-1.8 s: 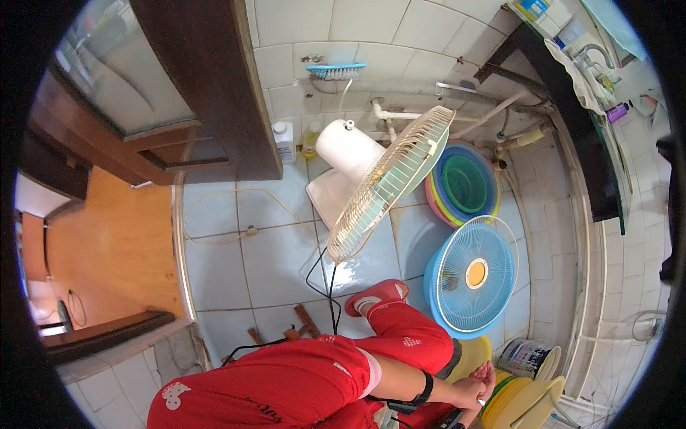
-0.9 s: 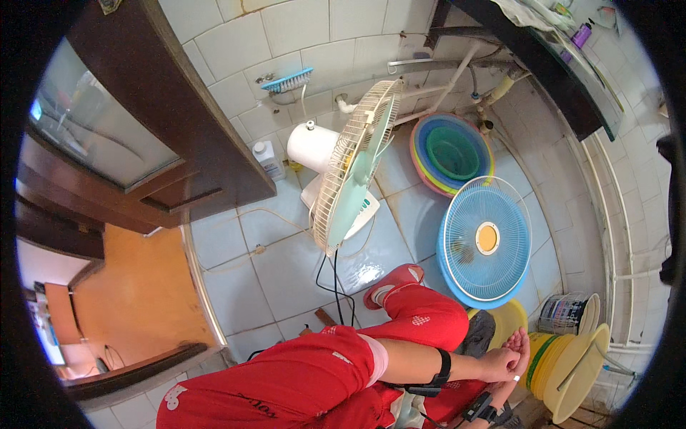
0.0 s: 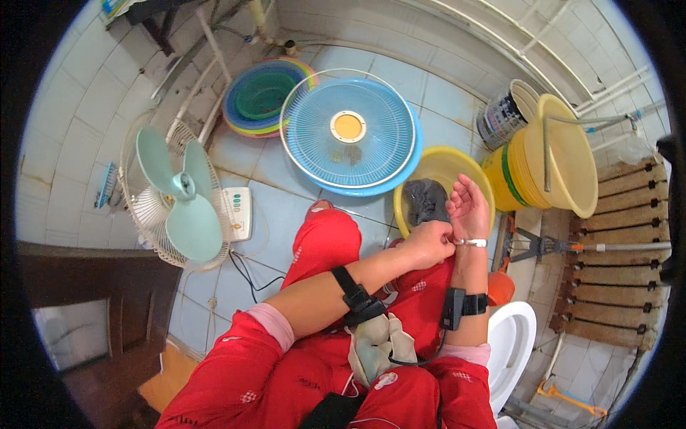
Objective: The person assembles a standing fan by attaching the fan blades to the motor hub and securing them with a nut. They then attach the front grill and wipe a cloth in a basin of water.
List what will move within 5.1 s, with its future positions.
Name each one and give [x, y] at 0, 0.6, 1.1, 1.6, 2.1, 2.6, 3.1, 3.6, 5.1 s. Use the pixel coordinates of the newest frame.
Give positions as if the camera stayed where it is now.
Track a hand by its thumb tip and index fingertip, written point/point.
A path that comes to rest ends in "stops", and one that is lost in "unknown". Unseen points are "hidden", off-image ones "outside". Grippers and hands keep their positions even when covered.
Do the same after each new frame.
left hand: [453, 246]/[451, 243] [455, 237]/[461, 232] [456, 234]/[458, 232] [457, 234]/[458, 234] [454, 234]/[450, 233] [457, 238]/[453, 235] [455, 233]/[451, 224] [448, 234]/[447, 226] [446, 227]/[444, 224]
right hand: [473, 183]/[463, 177] [466, 174]/[456, 170] [460, 170]/[449, 166] [461, 170]/[450, 165] [465, 170]/[453, 165] [470, 167]/[458, 163] [460, 161]/[443, 165] [456, 155]/[442, 153] [458, 155]/[443, 152]

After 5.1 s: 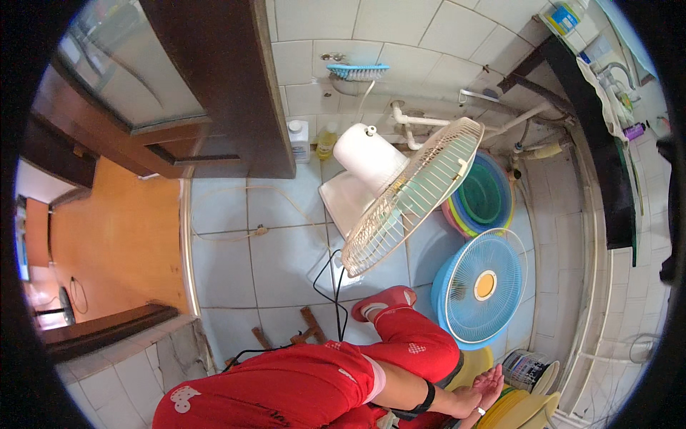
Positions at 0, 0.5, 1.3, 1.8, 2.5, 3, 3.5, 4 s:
left hand: [469, 409]/[467, 405] [469, 407]/[467, 404] [463, 407]/[461, 405] [460, 411]/[463, 410] [461, 396]/[461, 393] [459, 418]/[475, 408] [331, 291]/[347, 272] [362, 175]/[392, 146]
right hand: [504, 377]/[500, 366] [505, 378]/[502, 366] [502, 381]/[502, 368] [501, 385]/[501, 373] [498, 375]/[496, 363] [497, 367]/[494, 359] [492, 288]/[486, 277] [424, 189]/[413, 192]

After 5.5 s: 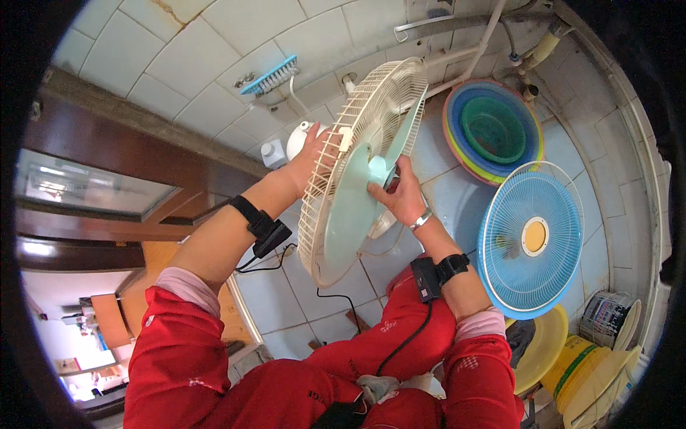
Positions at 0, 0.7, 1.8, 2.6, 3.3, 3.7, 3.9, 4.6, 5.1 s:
pale green fan blade: [376, 172] [512, 228] hidden hidden hidden hidden hidden hidden hidden
left hand: [341, 176]/[354, 150] [340, 183]/[351, 137] [353, 177]/[358, 137] [348, 172]/[357, 136] [347, 180]/[354, 142] [340, 182]/[350, 136] [339, 183]/[350, 136] [344, 181]/[354, 144] [345, 180]/[355, 144]
right hand: [369, 186]/[389, 164] [511, 227]/[513, 218] unknown

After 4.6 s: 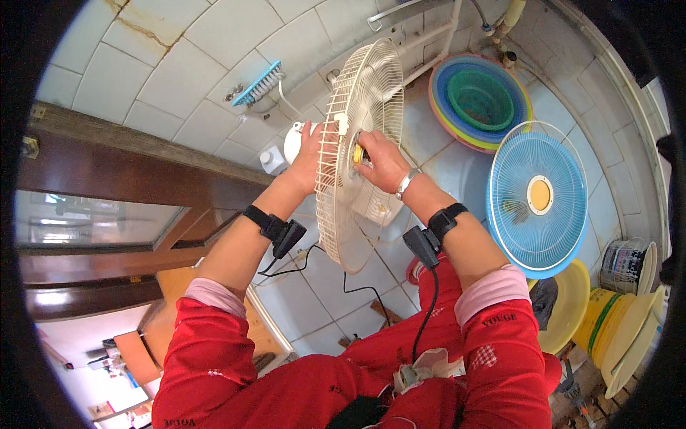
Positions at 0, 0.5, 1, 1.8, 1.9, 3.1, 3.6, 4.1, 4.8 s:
right hand: [358, 165]/[362, 145] [353, 156]/[362, 148] [365, 163]/[365, 141] [356, 152]/[365, 146] [355, 149]/[364, 144] [355, 157]/[363, 142] [356, 155]/[364, 146] [356, 148]/[365, 147] [361, 159]/[370, 138]

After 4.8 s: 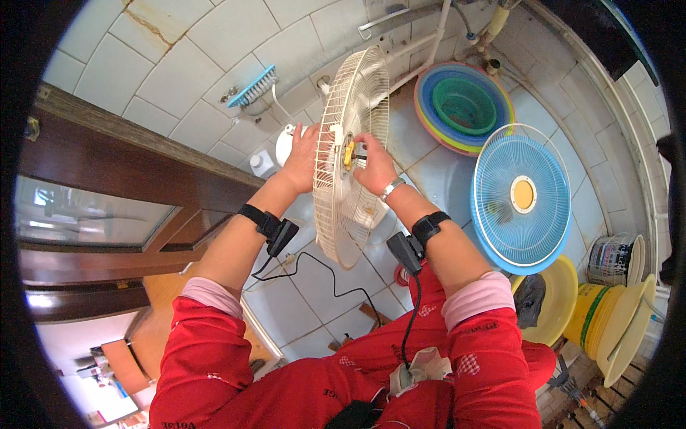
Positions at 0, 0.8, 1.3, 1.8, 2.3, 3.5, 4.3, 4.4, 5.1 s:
yellow plastic fan nut: [349, 153] [349, 151] [349, 151] [349, 151] [350, 151] [350, 157] [366, 155] [375, 155] [384, 152]
right hand: [349, 161]/[359, 140] [344, 157]/[351, 147] [345, 156]/[351, 146] [345, 154]/[351, 147] [344, 151]/[351, 148] [346, 151]/[350, 145] [352, 166]/[355, 147] [361, 165]/[365, 146] [374, 159]/[381, 143]

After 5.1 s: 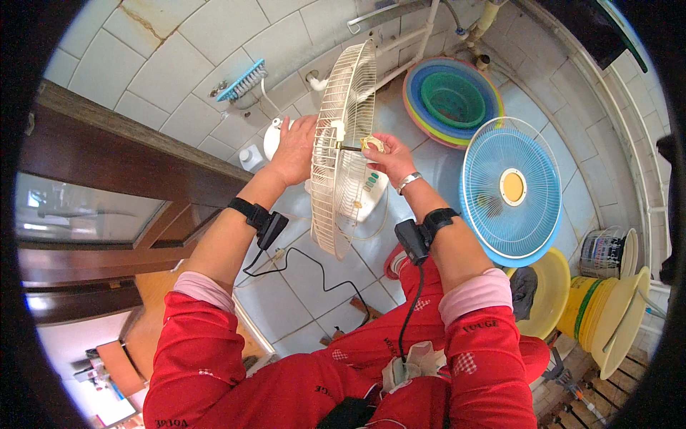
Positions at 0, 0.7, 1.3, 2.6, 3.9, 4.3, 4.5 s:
yellow plastic fan nut: [372, 145] [340, 143] [338, 152] [335, 141] stops
right hand: [363, 152]/[369, 135] [334, 154]/[338, 132] [336, 138]/[337, 149] [328, 150]/[348, 129] [330, 156]/[339, 133] stops

